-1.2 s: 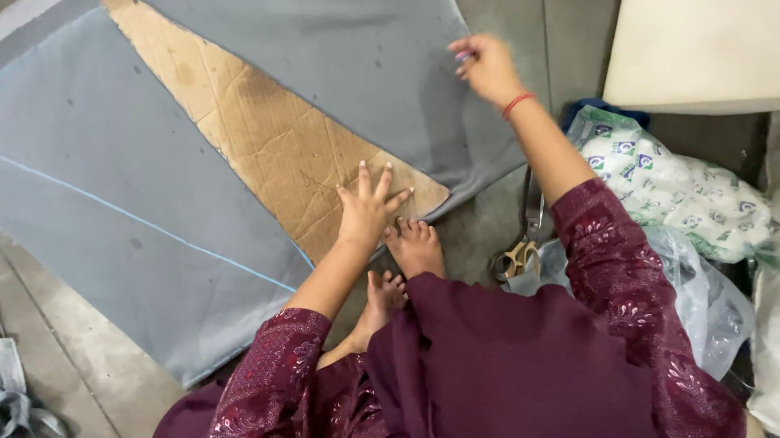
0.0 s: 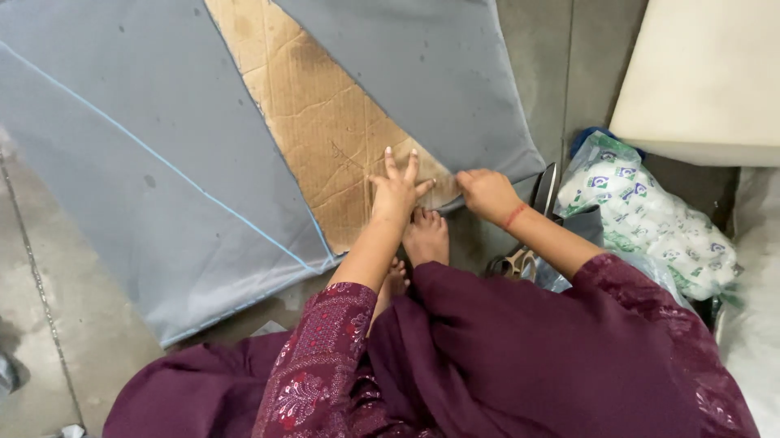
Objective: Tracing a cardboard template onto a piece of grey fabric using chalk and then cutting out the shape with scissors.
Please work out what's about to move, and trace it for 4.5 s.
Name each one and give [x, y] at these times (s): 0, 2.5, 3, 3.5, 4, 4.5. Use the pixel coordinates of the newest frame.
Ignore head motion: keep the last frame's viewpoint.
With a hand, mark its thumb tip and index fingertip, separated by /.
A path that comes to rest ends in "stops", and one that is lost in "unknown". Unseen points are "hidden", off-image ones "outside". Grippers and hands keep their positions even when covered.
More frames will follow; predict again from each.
small pink and blue chalk: [459, 183] hidden [382, 85] [377, 99] [479, 186] [471, 155]
left hand: [412, 195]/[433, 179] [303, 49]/outside [297, 60]/outside [410, 166]/[366, 99] [420, 174]/[380, 118] [352, 210]/[310, 196]

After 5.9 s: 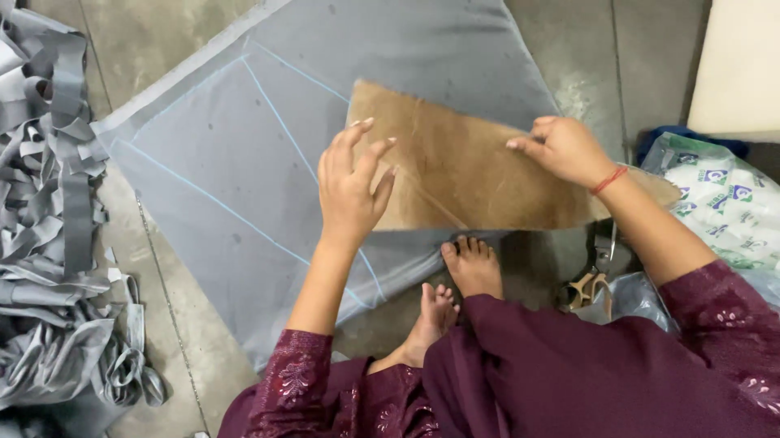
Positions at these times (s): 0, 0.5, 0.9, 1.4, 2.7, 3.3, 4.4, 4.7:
triangular brown cardboard template: [469, 168] [429, 97] [404, 96] [400, 84] [396, 87] [389, 80] [381, 63] [386, 65]
left hand: [393, 170]/[387, 144] [433, 204]/[404, 174] [445, 183]/[414, 157] [434, 178]/[405, 150] [501, 262]/[509, 212] [492, 228]/[490, 191] [483, 226]/[487, 185] [486, 227]/[489, 185]
right hand: [509, 150]/[536, 153] [502, 129]/[526, 122] [502, 150]/[521, 149] [485, 135]/[503, 131] [465, 164]/[488, 111] [471, 163]/[490, 109] [504, 203]/[513, 158] [526, 224]/[532, 206]

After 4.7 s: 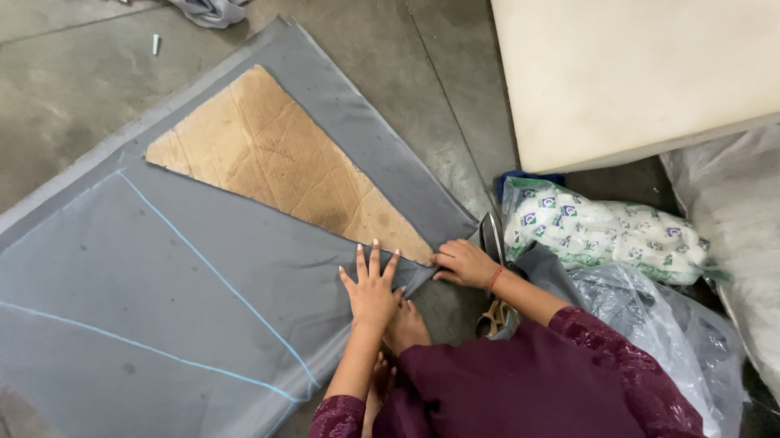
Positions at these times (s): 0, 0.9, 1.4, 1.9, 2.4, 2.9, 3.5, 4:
small pink and blue chalk: hidden [459, 236] hidden hidden hidden [441, 238] [408, 257] [429, 263]
left hand: [402, 290]/[395, 251] [405, 285]/[397, 245] [404, 283]/[395, 243] [405, 284]/[396, 244] [406, 286]/[396, 245] [401, 284]/[401, 246] stops
right hand: [435, 278]/[436, 261] [456, 245]/[448, 236] [427, 252]/[436, 240] [427, 250]/[438, 239] [428, 251]/[437, 240] [435, 248]/[434, 237] [413, 262]/[409, 256] [432, 268]/[434, 265]

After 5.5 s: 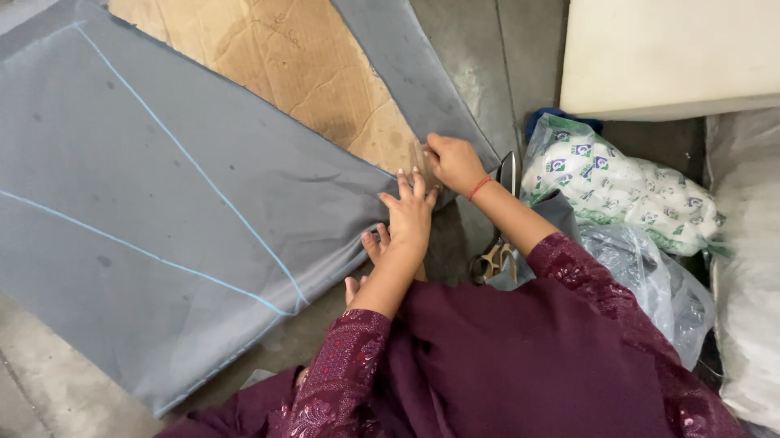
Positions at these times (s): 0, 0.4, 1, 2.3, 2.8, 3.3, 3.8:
small pink and blue chalk: [425, 147] [448, 185] [399, 124] [380, 24] [389, 49] [399, 72] [407, 94]
left hand: [420, 207]/[432, 185] [421, 206]/[435, 183] [412, 208]/[425, 187] [337, 52]/outside [336, 59]/outside [332, 47]/outside [348, 54]/outside
right hand: [427, 152]/[432, 149] [449, 192]/[452, 188] [401, 127]/[406, 124] [379, 26]/[384, 23] unknown

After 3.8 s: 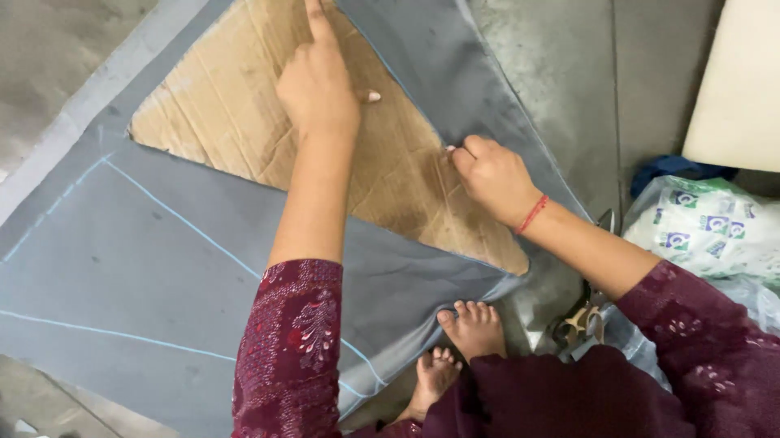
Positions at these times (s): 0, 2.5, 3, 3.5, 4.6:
triangular brown cardboard template: [323, 134] [323, 134] [323, 134] [323, 134] outside
small pink and blue chalk: [450, 150] hidden hidden outside hidden
left hand: [369, 98]/outside [281, 121]/[220, 39] [279, 117]/[219, 33] [269, 122]/[201, 44] [285, 331]/[244, 329]
right hand: [452, 162]/[463, 163] [262, 21]/[260, 8] [434, 286]/[450, 278] outside [726, 11]/[732, 16]

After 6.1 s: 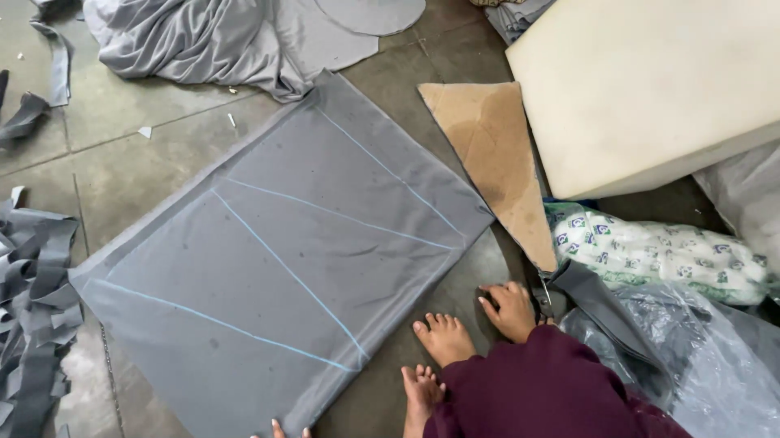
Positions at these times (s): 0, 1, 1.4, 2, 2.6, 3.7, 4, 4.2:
large brass-handled scissors: [546, 298] [546, 298] [546, 298] [555, 317] [549, 329] [472, 389] [328, 424] outside
left hand: [307, 411]/[272, 404] [343, 398]/[312, 377] [341, 396]/[310, 375] stops
right hand: [481, 300]/[482, 286] [503, 294]/[507, 270] [503, 294]/[505, 271] [523, 321]/[518, 309] [523, 303]/[522, 309] [437, 320]/[441, 318] [356, 336]/[379, 317] [296, 393]/[329, 347]

